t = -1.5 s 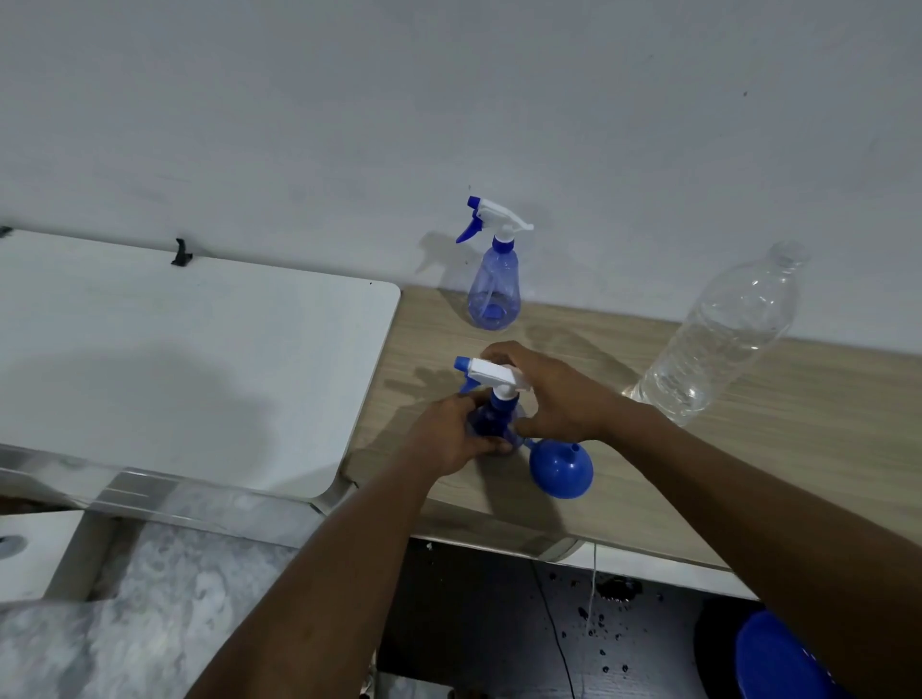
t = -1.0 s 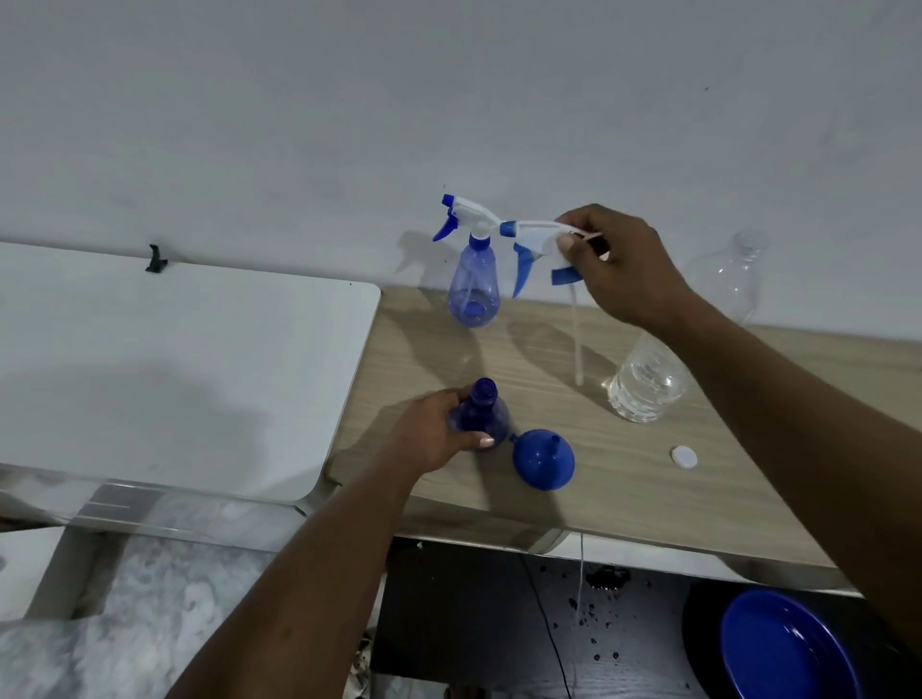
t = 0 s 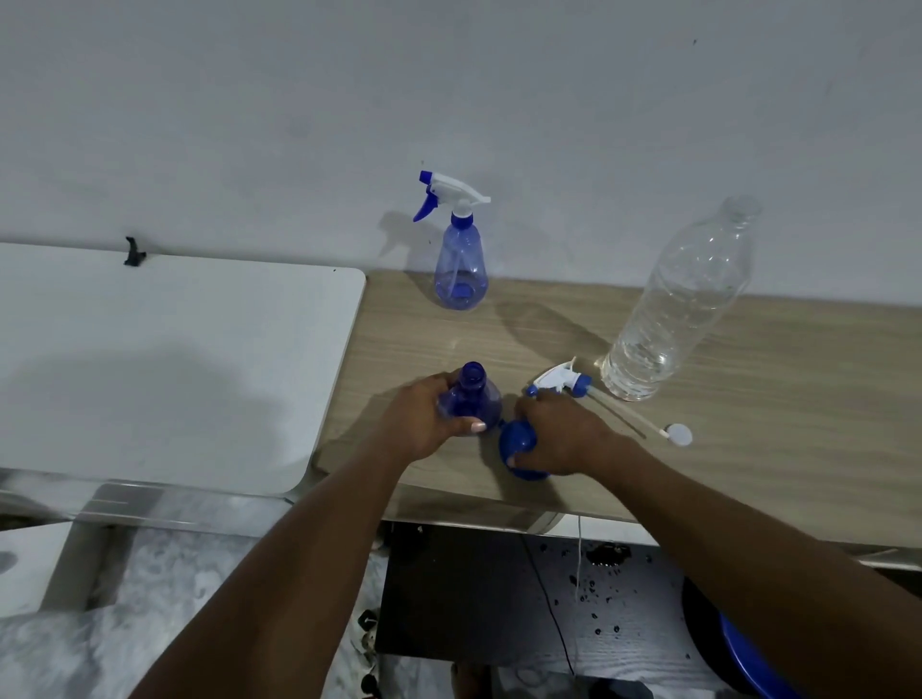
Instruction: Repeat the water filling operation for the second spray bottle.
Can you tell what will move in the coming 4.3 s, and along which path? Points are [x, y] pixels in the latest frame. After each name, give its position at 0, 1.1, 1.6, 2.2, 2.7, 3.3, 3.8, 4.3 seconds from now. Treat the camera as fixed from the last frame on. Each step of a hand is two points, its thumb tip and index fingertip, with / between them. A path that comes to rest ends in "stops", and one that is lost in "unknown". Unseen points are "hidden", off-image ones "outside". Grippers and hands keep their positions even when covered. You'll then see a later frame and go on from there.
round blue spray bottle: [471, 401] [481, 408] [490, 408] [500, 409] stops
blue plastic funnel: [520, 448] [483, 345] [509, 356] stops
clear plastic water bottle: [683, 300] [683, 300] [683, 300] [682, 295] [657, 332] [676, 379] [690, 384] [693, 386]
left hand: [485, 430]/[471, 383] [498, 430]/[483, 390] [500, 432]/[490, 387] [512, 432]/[501, 386] stops
right hand: [514, 463]/[521, 418] [474, 382]/[512, 329] [558, 370]/[607, 338] [635, 302]/[702, 281] [628, 350]/[638, 296] [646, 400]/[635, 337] [661, 406]/[650, 343] [661, 405]/[649, 338]

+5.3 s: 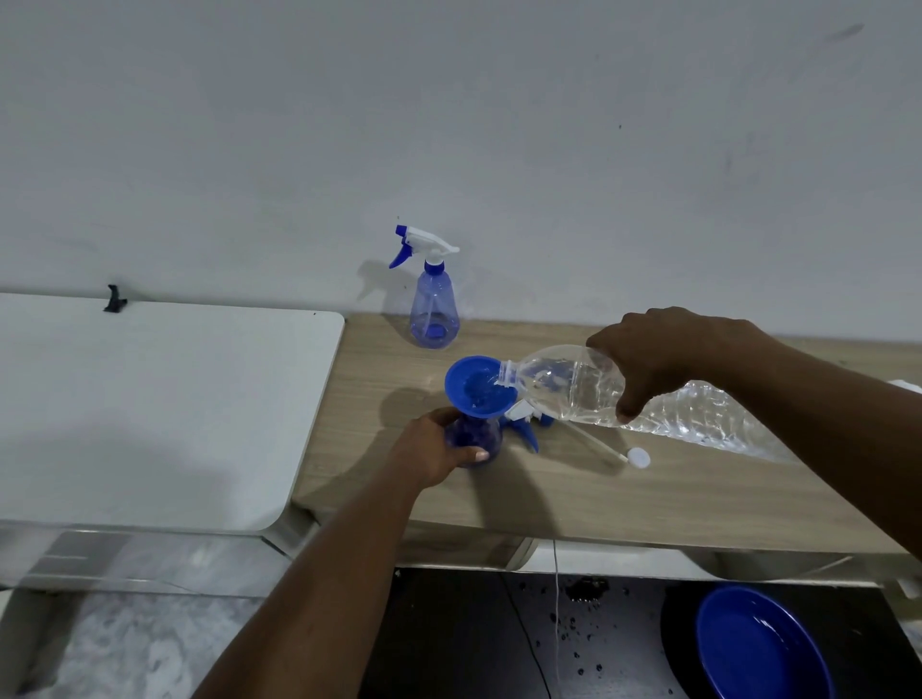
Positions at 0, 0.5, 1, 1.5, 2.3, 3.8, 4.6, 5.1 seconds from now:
blue plastic funnel: [480, 386] [480, 386] [480, 386] [480, 386] [474, 378] [546, 417] [545, 481] [546, 483]
clear plastic water bottle: [637, 401] [621, 392] [613, 339] [616, 339] [614, 331] stops
right hand: [613, 421]/[604, 363] [591, 409]/[590, 348] [585, 360]/[629, 318] [591, 354]/[658, 332] [450, 414]/[474, 332] [545, 425]/[567, 418] [549, 463]/[572, 444] [512, 425]/[525, 403]

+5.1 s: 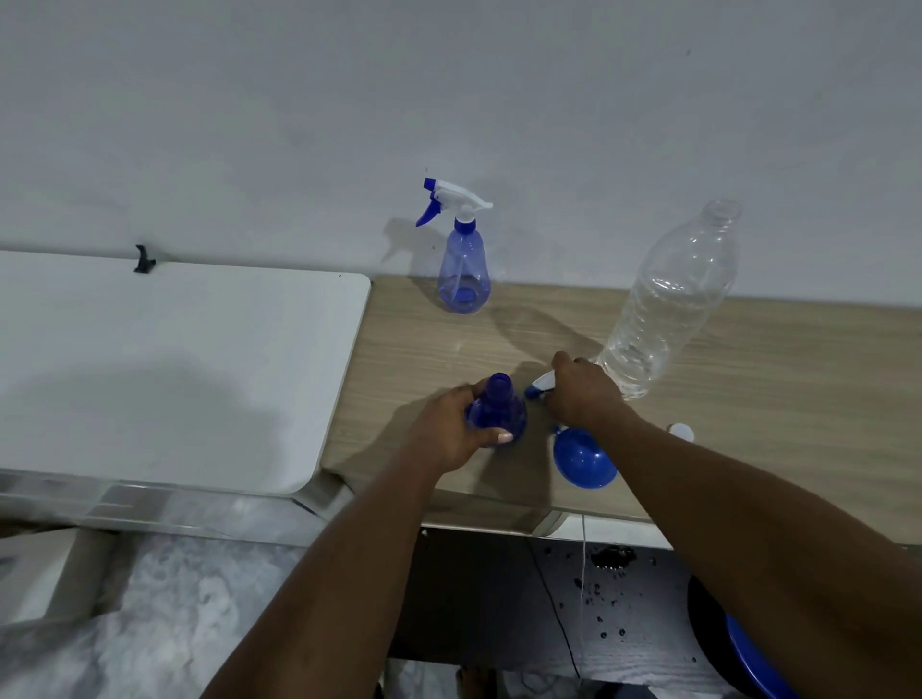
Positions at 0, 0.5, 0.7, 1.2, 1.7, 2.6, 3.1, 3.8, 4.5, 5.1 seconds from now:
round blue spray bottle: [497, 412] [499, 414] [498, 411] [507, 404] [506, 404] [503, 409] [503, 410] [500, 408] [502, 409] [536, 440]
white and blue spray head with tube: [543, 383] [537, 347] [538, 297] [540, 221] [504, 317] [497, 346] [502, 345] [500, 345] [502, 347] [507, 331]
left hand: [509, 440]/[493, 394] [512, 440]/[498, 389] [516, 438]/[501, 387] [521, 431]/[513, 380] [520, 429]/[507, 377] [526, 430]/[509, 391] [528, 430]/[509, 395] [526, 431]/[510, 395] [512, 432]/[506, 402] [542, 444]/[531, 424]
right hand: [546, 396]/[560, 373] [531, 362]/[547, 341] [529, 314]/[544, 292] [528, 242]/[559, 229] [494, 338]/[517, 315] [483, 383]/[510, 349] [493, 379]/[512, 349] [489, 382]/[508, 348] [486, 377]/[515, 360] [490, 327]/[477, 343]

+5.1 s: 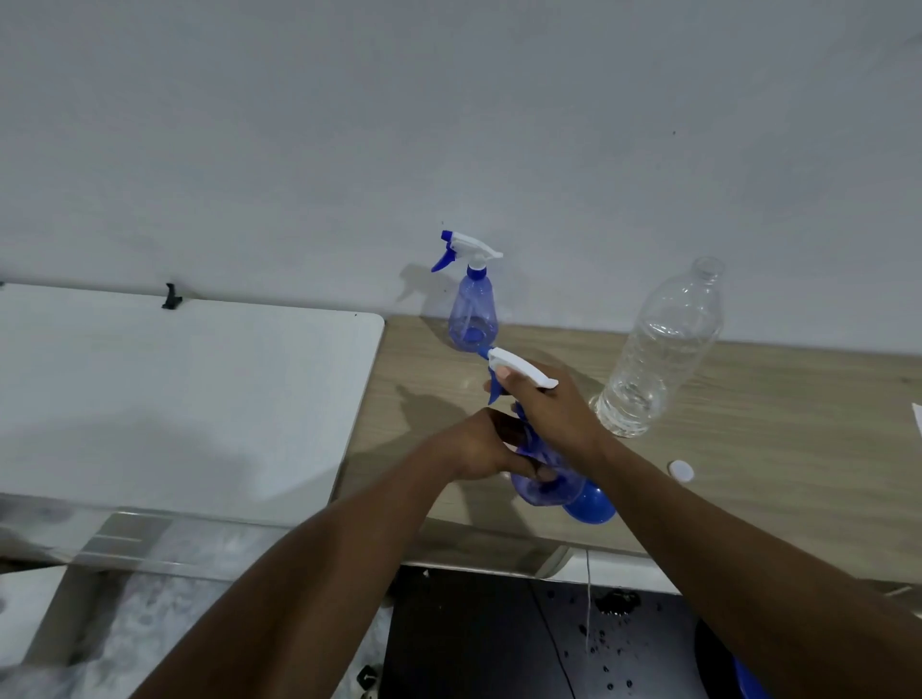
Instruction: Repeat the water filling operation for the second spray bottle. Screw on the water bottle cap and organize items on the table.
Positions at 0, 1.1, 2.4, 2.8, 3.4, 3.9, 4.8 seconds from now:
round blue spray bottle: [545, 473] [590, 536] [531, 379] [541, 336] [530, 332] [541, 329] [541, 329]
white and blue spray head with tube: [519, 369] [539, 427] [530, 304] [538, 282] [541, 272] [552, 274] [552, 274]
left hand: [551, 476]/[540, 457] [412, 416]/[390, 398] [435, 376]/[415, 356] [458, 357]/[439, 337] [494, 377]/[475, 355] [576, 419]/[556, 380] [705, 394]/[642, 347]
right hand: [504, 365]/[490, 380] [509, 414]/[517, 452] [530, 312]/[542, 315] [557, 290]/[552, 280] [550, 284]/[551, 268] [638, 421]/[636, 412] [684, 476]/[684, 467]

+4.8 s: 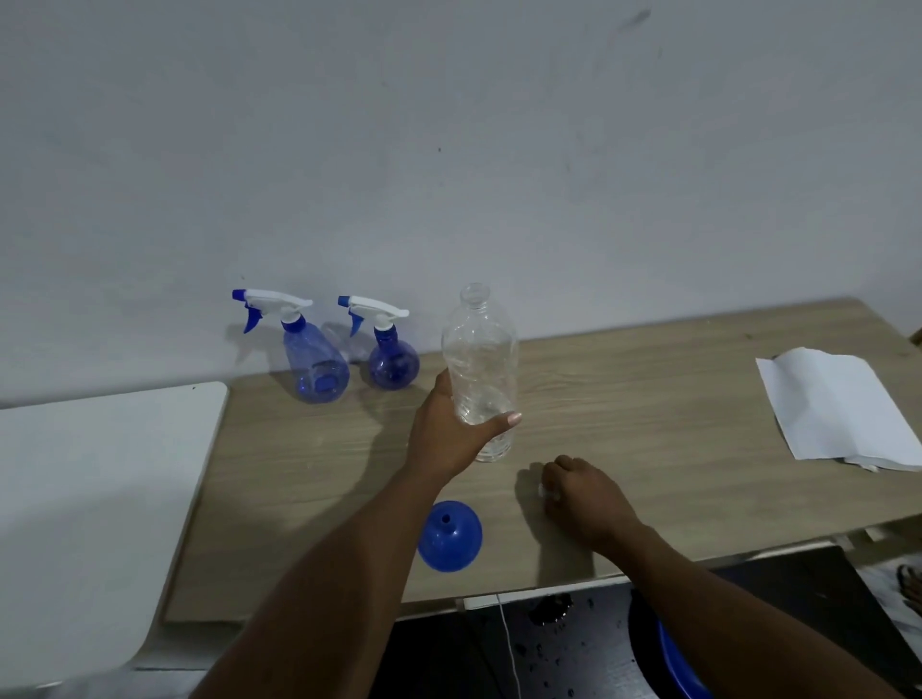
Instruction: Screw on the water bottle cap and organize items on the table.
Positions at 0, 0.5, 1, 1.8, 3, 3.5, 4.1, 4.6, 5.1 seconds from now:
blue plastic funnel: [449, 536] [449, 536] [449, 536] [449, 536] [440, 539] [444, 434] [462, 369] [463, 369] [452, 370]
clear plastic water bottle: [481, 370] [506, 378] [516, 382] [522, 385] [527, 384] [544, 338] [525, 287] [523, 296] [523, 296]
white bottle cap: [545, 491] [548, 298] [514, 307] hidden [535, 310] [555, 237] [529, 207] stops
left hand: [523, 417]/[470, 372] [543, 430]/[493, 381] [548, 433]/[502, 383] [553, 436]/[508, 384] [455, 553]/[452, 497] [434, 425]/[445, 416] [442, 352]/[456, 349] [458, 362]/[459, 340] [534, 428]/[538, 399]
right hand: [545, 492]/[547, 481] [550, 288]/[543, 290] [509, 312]/[497, 290] [493, 291]/[556, 303] [494, 407]/[541, 319] [514, 326]/[560, 265] [498, 280]/[539, 227] [505, 304]/[558, 252] [610, 433]/[629, 417]

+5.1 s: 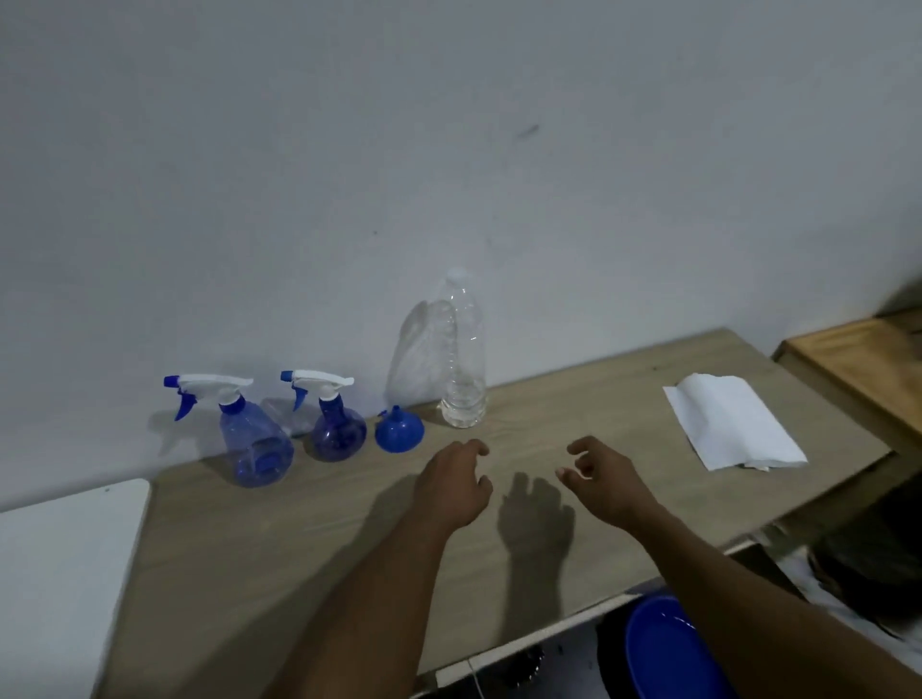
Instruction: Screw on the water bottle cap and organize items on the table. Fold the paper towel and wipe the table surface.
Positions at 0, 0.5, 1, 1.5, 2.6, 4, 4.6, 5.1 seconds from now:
stack of white paper towels: [732, 422] [732, 422] [732, 422] [732, 426] [722, 420] [719, 402] [714, 411] [714, 411]
single white paper towel: hidden hidden hidden [740, 397] [720, 400] [689, 408] [638, 424] [450, 529]
left hand: [486, 478]/[486, 449] [660, 472]/[632, 446] [747, 421]/[698, 420] [732, 406]/[723, 406] [698, 387]/[700, 379] [653, 388]/[651, 377] [601, 403]/[608, 378] [391, 496]/[389, 459]
right hand: [555, 472]/[569, 454] [738, 447]/[748, 440] [824, 404]/[806, 404] [800, 386]/[776, 398] [799, 374]/[754, 393] [737, 421]/[722, 414] [680, 413]/[674, 393] [465, 502]/[455, 492]

